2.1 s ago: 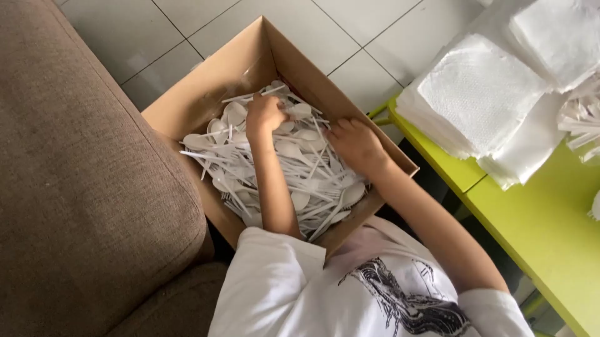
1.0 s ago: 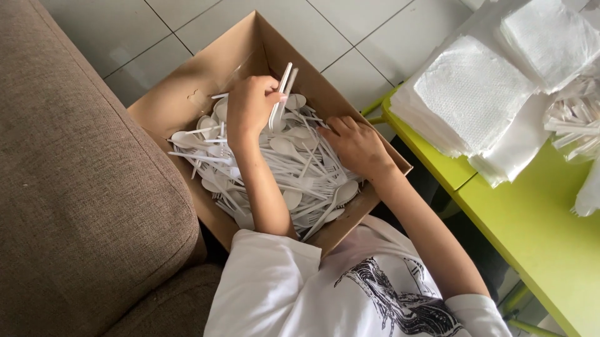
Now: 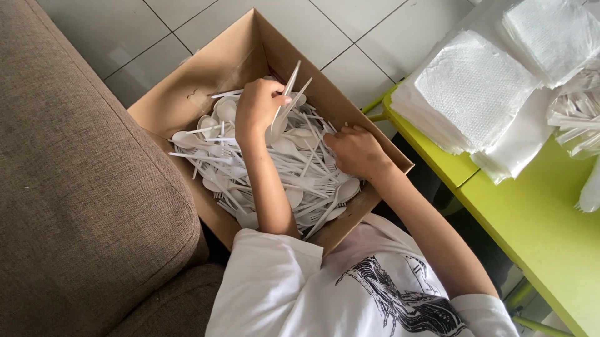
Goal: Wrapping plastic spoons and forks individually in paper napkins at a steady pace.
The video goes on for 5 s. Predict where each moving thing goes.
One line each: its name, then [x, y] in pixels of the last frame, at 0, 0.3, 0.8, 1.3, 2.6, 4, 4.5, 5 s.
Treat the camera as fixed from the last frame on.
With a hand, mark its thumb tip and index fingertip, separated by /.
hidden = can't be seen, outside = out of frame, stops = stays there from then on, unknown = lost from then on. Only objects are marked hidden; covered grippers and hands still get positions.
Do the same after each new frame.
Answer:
white plastic spoon and fork set: [285, 95] [277, 95] [277, 109] [299, 134] [308, 132] [316, 110] [328, 113] [349, 114]
left hand: [289, 101]/[286, 92] [282, 97]/[279, 90] [279, 98]/[286, 93] [310, 126]/[321, 111] [310, 136]/[320, 119] [306, 89]/[327, 88] [319, 64]/[311, 92] [344, 59]/[351, 94]
right hand: [339, 152]/[333, 145] [336, 137]/[330, 125] [336, 126]/[321, 115] [331, 129]/[328, 126] [328, 129]/[324, 124] [332, 129]/[334, 138] [340, 129]/[340, 140] [350, 126]/[340, 108]

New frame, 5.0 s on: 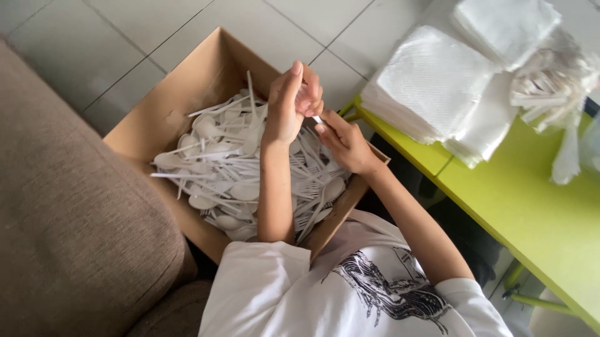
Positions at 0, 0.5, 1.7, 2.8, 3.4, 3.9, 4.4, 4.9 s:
white plastic spoon and fork set: [315, 116] [421, 129] [567, 124] outside outside outside outside outside
white paper napkin: [436, 80] [436, 80] [475, 71] [497, 288] [468, 272] [523, 314] outside [575, 269]
left hand: [299, 64]/[312, 96] [429, 77]/[436, 56] [486, 80]/[480, 75] [498, 276]/[532, 273] [444, 293]/[456, 284] [518, 294]/[519, 297] outside [506, 289]/[528, 278]
right hand: [320, 127]/[308, 110] [416, 149]/[404, 152] [536, 153]/[515, 151] outside outside outside outside outside

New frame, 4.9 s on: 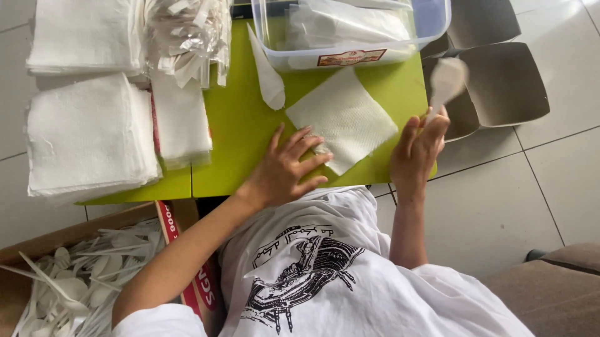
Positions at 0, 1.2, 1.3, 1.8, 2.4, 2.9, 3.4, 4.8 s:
white plastic spoon and fork set: [441, 94] [327, 151] [325, 151] [332, 150] [332, 148] [334, 150] [334, 148] [325, 149]
white paper napkin: [341, 120] [326, 117] [326, 119] [328, 120] [326, 120] stops
left hand: [327, 179]/[330, 156] [312, 158]/[319, 152] [313, 156]/[317, 150] [310, 160]/[316, 154] [308, 157]/[309, 157] [310, 158]/[311, 158] [311, 156]/[314, 155] [302, 160]/[313, 148]
right hand: [420, 117]/[417, 125] [330, 155]/[334, 148] [330, 155]/[331, 148] [369, 148]/[352, 146] [371, 149]/[362, 147] [369, 148]/[361, 145] [371, 147]/[362, 145] [340, 148]/[334, 142]

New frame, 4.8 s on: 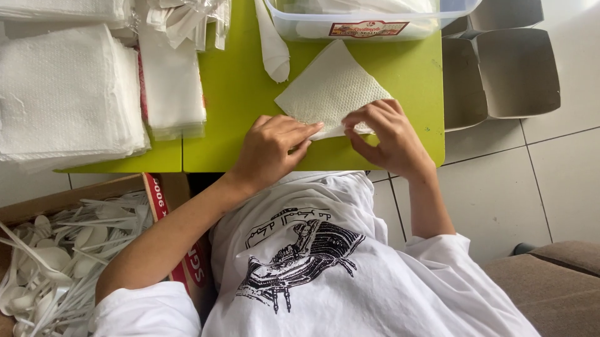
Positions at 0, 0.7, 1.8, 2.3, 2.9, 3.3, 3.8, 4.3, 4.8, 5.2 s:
white plastic spoon and fork set: [332, 132] [331, 133] [317, 132] [318, 126] [311, 120] [307, 111] [305, 111] [302, 118] stops
white paper napkin: [335, 95] [336, 95] [332, 97] [331, 94] [325, 93] [321, 92] [318, 94] [313, 107] stops
left hand: [306, 142]/[319, 130] [308, 142]/[318, 136] [299, 137]/[295, 132] [304, 144]/[297, 122] [287, 123]/[286, 113] [285, 114]/[285, 96] [277, 113]/[283, 97] [269, 111]/[275, 100] [261, 126]/[265, 113] [264, 121]/[266, 108]
right hand: [348, 133]/[344, 125] [341, 137]/[342, 130] [347, 135]/[331, 129] [346, 130]/[339, 126] [347, 127]/[337, 121] [346, 124]/[337, 117] [350, 121]/[341, 115] [352, 122]/[343, 117] [356, 119]/[343, 110] [351, 123]/[344, 118]

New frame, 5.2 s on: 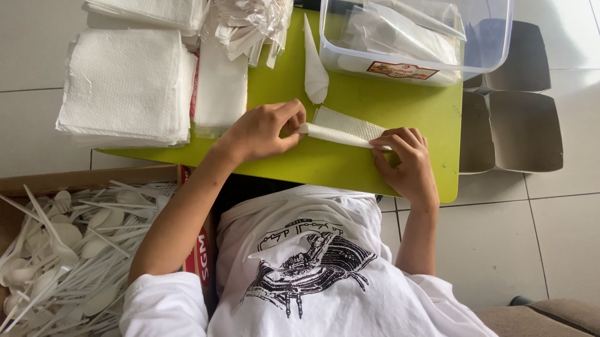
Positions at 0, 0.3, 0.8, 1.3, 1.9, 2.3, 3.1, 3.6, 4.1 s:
white paper napkin: [341, 129] [337, 134] [336, 138] [333, 139] [330, 138] [332, 133] [329, 137] stops
left hand: [296, 135]/[301, 124] [298, 124]/[298, 119] [283, 140]/[304, 131] [286, 137]/[292, 135] [286, 141]/[293, 130] [289, 142]/[294, 133] [290, 149]/[293, 135] [292, 129]/[292, 126] [297, 153]/[305, 138]
right hand: [375, 149]/[370, 144] [374, 150]/[368, 146] [370, 153]/[366, 145] [372, 148]/[369, 141] [382, 146]/[369, 139] [382, 145]/[373, 141] [384, 142]/[376, 137] [382, 141]/[376, 136] [381, 143]/[373, 130]

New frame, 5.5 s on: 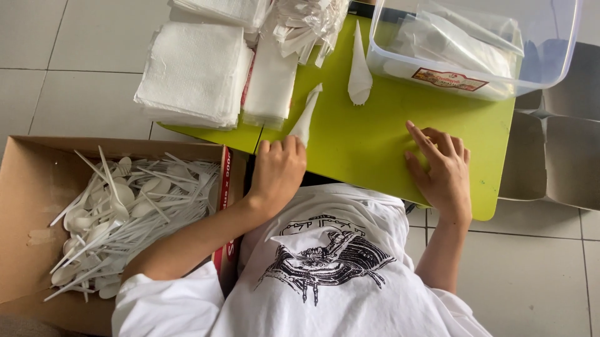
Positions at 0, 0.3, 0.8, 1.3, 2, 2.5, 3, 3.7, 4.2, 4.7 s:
white plastic spoon and fork set: [304, 122] [335, 84] [343, 63] [346, 53] [345, 54] [344, 54] [341, 53] [339, 54] [335, 53] [325, 49]
white paper napkin: [306, 117] [336, 80] [344, 59] [346, 50] [345, 51] [344, 51] [341, 51] [339, 52] [336, 51] [329, 47]
left hand: [296, 150]/[297, 141] [335, 116]/[326, 109] [330, 93]/[329, 101] [335, 91]/[331, 97] [333, 98]/[348, 77] [329, 103]/[349, 74] [329, 99]/[340, 87] [327, 92]/[334, 77] [326, 81]/[334, 72] [300, 65]/[301, 57]
right hand: [410, 155]/[409, 124] [409, 155]/[409, 125] [411, 155]/[409, 126] [410, 156]/[407, 129] [409, 155]/[405, 130] [408, 154]/[406, 132] stops

